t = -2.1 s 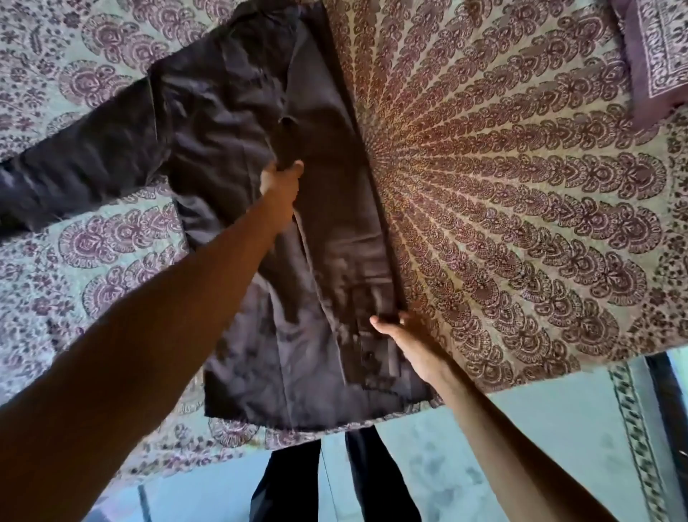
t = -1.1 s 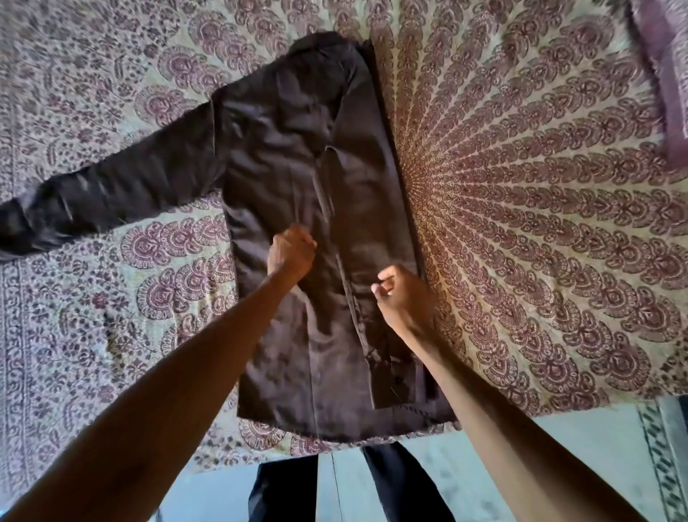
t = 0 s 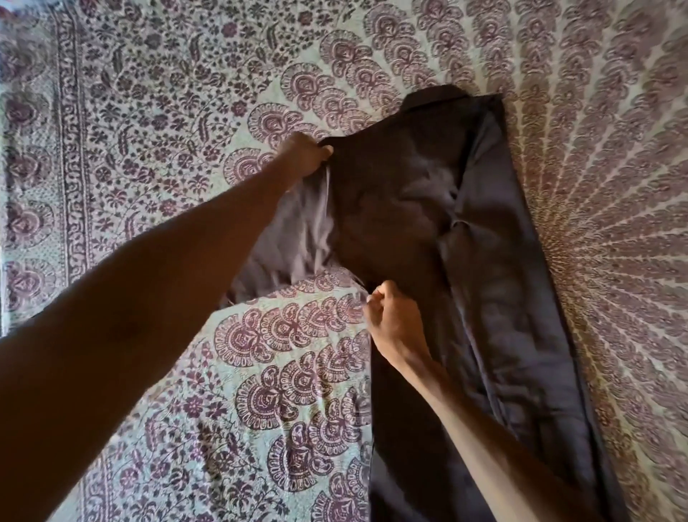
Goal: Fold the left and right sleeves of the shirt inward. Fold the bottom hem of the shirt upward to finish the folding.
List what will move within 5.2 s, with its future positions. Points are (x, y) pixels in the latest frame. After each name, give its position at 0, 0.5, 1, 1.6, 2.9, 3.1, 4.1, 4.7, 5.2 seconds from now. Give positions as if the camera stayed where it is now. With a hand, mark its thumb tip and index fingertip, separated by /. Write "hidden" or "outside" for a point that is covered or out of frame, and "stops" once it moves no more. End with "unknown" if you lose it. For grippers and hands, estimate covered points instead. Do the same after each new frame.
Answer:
dark brown button-up shirt: (446, 307) (478, 294) (484, 307) (496, 329) (485, 309) (497, 294) (496, 331) (493, 321) (491, 321)
left hand: (331, 149)/(315, 166) (424, 125)/(419, 128) (431, 293)/(435, 295) outside/(479, 517) (332, 272)/(320, 246) (301, 246)/(269, 201) (483, 429)/(484, 416) (469, 471)/(469, 480) (475, 449)/(458, 460)
right hand: (367, 298)/(375, 300) (498, 281)/(495, 282) (490, 365)/(497, 349) (516, 499)/(519, 479) (381, 295)/(386, 302) (362, 258)/(379, 269) (523, 236)/(502, 247) (507, 374)/(505, 368) (519, 340)/(530, 329)

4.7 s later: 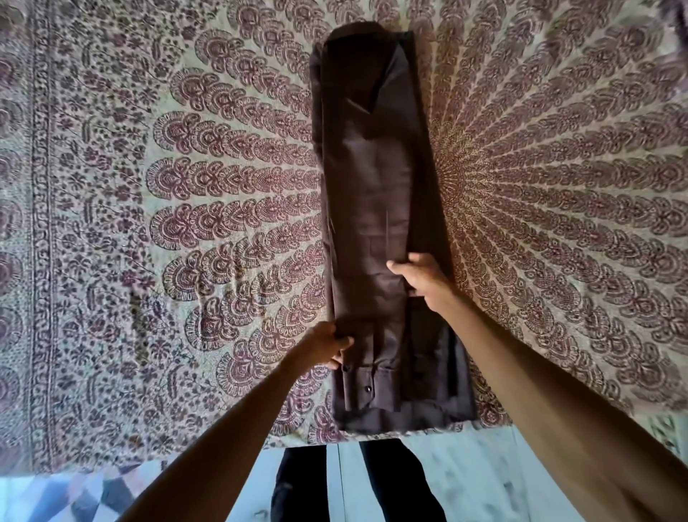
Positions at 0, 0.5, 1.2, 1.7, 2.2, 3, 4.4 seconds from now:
dark brown button-up shirt: (385, 226) (384, 226) (375, 195) (377, 186) (374, 165) (375, 177) (381, 214)
left hand: (348, 344)/(344, 348) (351, 322)/(339, 334) (312, 75)/(332, 54) (301, 53)/(302, 50) (320, 51)/(318, 44) (341, 92)/(322, 58) (363, 253)/(352, 225)
right hand: (384, 264)/(388, 264) (399, 237)/(413, 233) (339, 139)/(346, 107) (351, 140)/(359, 111) (364, 110)/(382, 81) (384, 78)/(404, 60) (376, 235)/(383, 205)

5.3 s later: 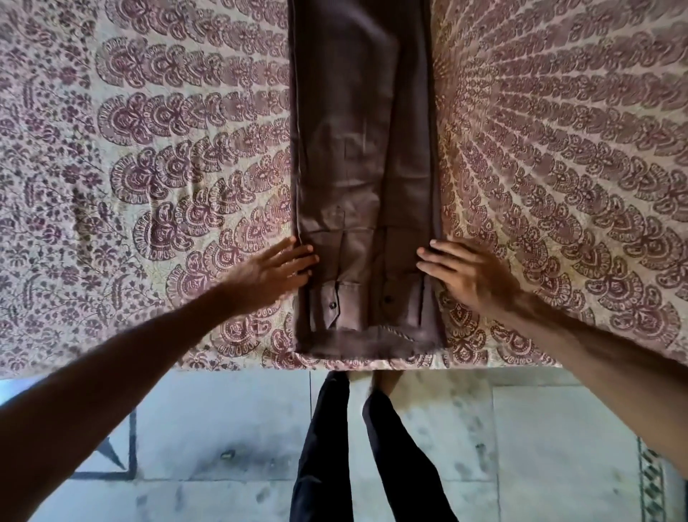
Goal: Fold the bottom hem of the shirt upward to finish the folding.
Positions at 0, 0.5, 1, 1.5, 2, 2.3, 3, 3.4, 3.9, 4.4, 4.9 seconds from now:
dark brown button-up shirt: (365, 140) (359, 65) (358, 48) (360, 50) (362, 44) (362, 47) outside outside outside outside outside
left hand: (284, 275)/(307, 268) (288, 161)/(293, 175) (297, 123)/(293, 144) (293, 108)/(293, 126) (299, 97)/(293, 110) (282, 112)/(289, 88) outside outside/(295, 11) outside outside outside
right hand: (448, 266)/(422, 261) (432, 164)/(429, 174) (422, 129)/(421, 154) (433, 120)/(434, 129) (421, 111)/(438, 95) (451, 113)/(435, 87) (428, 28)/(426, 16) outside outside outside outside

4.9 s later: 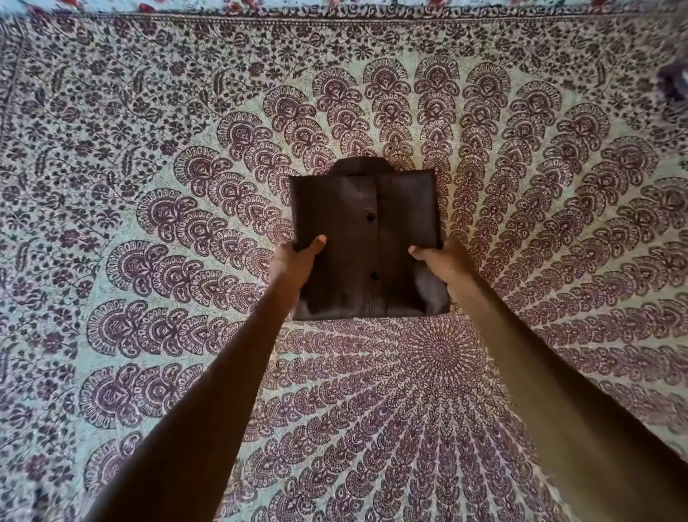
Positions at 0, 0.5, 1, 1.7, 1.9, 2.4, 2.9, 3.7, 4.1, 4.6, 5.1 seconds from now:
dark brown button-up shirt: (368, 242) (368, 468) outside outside outside outside (235, 518) outside outside outside outside
left hand: (321, 236)/(307, 245) (306, 455)/(294, 443) outside (182, 478)/(178, 453) (160, 470)/(136, 451) (146, 439)/(154, 438) (167, 504)/(152, 503) outside outside outside outside
right hand: (407, 250)/(419, 248) (420, 480)/(420, 462) outside outside outside/(316, 510) (322, 449)/(324, 471) (300, 501)/(328, 487) outside outside outside outside

